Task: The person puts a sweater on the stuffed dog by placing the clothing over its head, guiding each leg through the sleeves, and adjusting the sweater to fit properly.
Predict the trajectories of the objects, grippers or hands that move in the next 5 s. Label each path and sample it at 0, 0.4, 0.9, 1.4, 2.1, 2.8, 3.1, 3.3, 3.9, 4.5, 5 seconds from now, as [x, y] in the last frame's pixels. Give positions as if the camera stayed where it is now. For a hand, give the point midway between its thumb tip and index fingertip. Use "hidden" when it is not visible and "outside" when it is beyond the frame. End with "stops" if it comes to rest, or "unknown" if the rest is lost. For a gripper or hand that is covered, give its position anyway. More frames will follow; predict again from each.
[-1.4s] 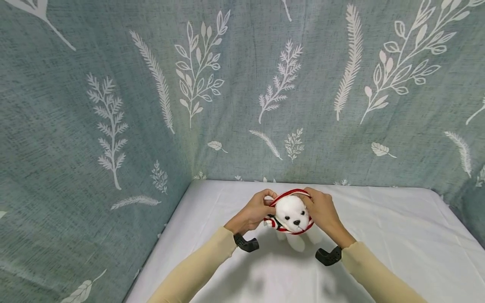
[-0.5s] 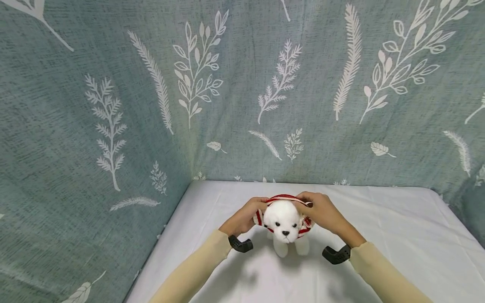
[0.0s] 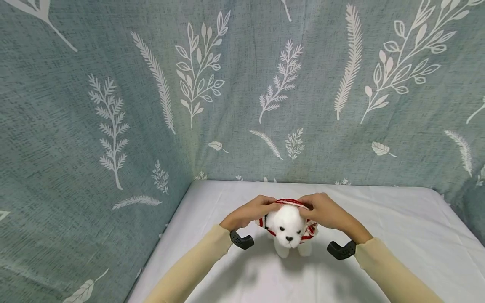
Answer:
white stuffed dog: [289, 229] [289, 231] [290, 231] [290, 229] [289, 228] [288, 228] [287, 226] [284, 217] [281, 224] [283, 225] [286, 221]
red and white striped sweater: [289, 203] [289, 203] [289, 203] [308, 227] [306, 234] [303, 240] [297, 238] [287, 227] [288, 239] [288, 242] [287, 229]
left hand: [277, 209] [281, 217] [280, 220] [280, 213] [273, 218] [266, 220] [266, 215] [263, 202] [260, 217] [272, 223] [276, 214]
right hand: [289, 209] [289, 208] [289, 206] [292, 208] [295, 221] [295, 218] [297, 216] [295, 212] [291, 219] [284, 228] [289, 218]

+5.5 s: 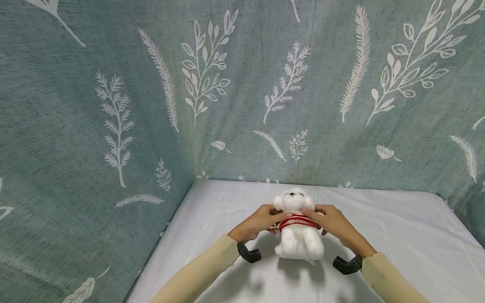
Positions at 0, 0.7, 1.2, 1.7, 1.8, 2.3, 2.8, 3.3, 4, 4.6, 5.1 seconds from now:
white stuffed dog: [297, 226] [292, 229] stops
red and white striped sweater: [296, 221] [290, 211] [290, 210] [294, 208] [294, 208] [295, 210] [295, 216] [298, 218] stops
left hand: [282, 214] [271, 215] [279, 223] [289, 221] [289, 221] [285, 217] [286, 221] [288, 221] [287, 223] [290, 223] [283, 227]
right hand: [296, 211] [297, 207] [292, 211] [294, 209] [294, 209] [292, 212] [296, 207] [299, 211] [298, 212] [300, 221] [302, 217]

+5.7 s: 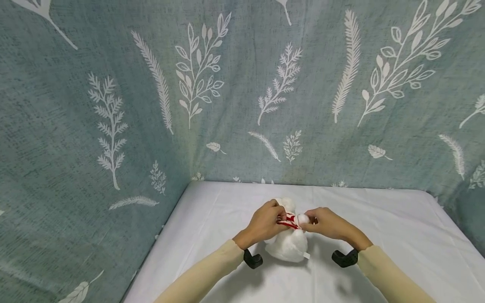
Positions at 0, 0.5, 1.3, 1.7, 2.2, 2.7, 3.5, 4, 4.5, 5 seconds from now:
white stuffed dog: [289, 233] [292, 233] [295, 232] [297, 232] stops
left hand: [280, 224] [283, 225] [283, 226] [290, 213] [291, 212] [294, 214] [291, 219] stops
right hand: [296, 225] [297, 212] [295, 213] [292, 209] [295, 211] [297, 211] [297, 212] [302, 216] [299, 211] [303, 213]

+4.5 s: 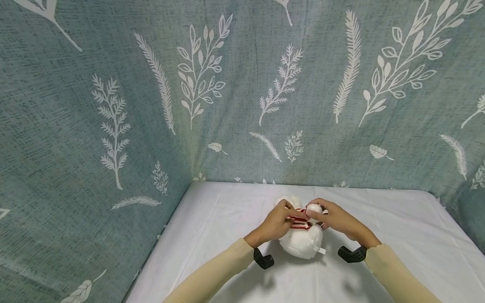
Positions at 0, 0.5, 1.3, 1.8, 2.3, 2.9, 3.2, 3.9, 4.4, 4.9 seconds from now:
white stuffed dog: [301, 231] [301, 230] [300, 231] [298, 232] [298, 231] [303, 229] [301, 228] [295, 223] [298, 226] [298, 227]
left hand: [292, 217] [291, 220] [289, 220] [285, 225] [282, 215] [278, 227] [277, 223] [285, 218] [289, 223] [292, 223]
right hand: [300, 211] [304, 213] [298, 213] [300, 215] [297, 215] [308, 214] [304, 211] [306, 221] [308, 228] [296, 213]

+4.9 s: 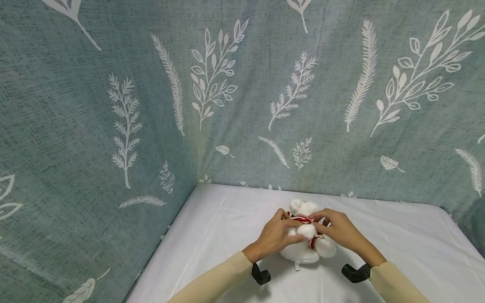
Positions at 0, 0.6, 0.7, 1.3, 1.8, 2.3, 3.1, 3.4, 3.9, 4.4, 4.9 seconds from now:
left hand: [299, 231] [293, 229] [292, 227] [294, 218] [293, 229] [291, 231] [295, 214] [295, 214] [290, 210] [289, 215] [285, 216]
right hand: [303, 221] [305, 214] [304, 216] [299, 229] [302, 234] [302, 226] [308, 237] [309, 236] [305, 233] [302, 231] [300, 224]

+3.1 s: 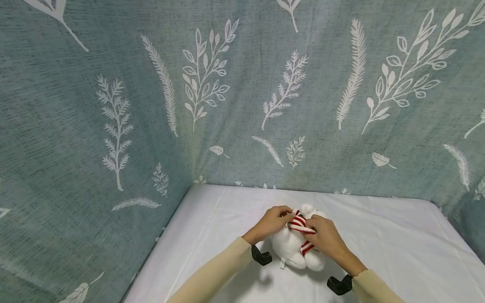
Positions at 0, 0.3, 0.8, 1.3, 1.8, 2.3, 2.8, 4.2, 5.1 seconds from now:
white stuffed dog: [298, 240] [295, 239] [293, 238] [292, 236] [292, 235] [290, 236] [288, 236] [285, 233] [284, 234]
red and white striped sweater: [301, 225] [300, 224] [297, 222] [295, 222] [294, 221] [291, 224] [289, 224] [291, 227] [287, 226]
left hand: [289, 213] [289, 212] [284, 208] [283, 213] [280, 215] [280, 220] [279, 222] [267, 218] [269, 223]
right hand: [302, 234] [303, 234] [299, 230] [296, 229] [294, 222] [292, 224] [290, 224] [297, 227] [275, 225]

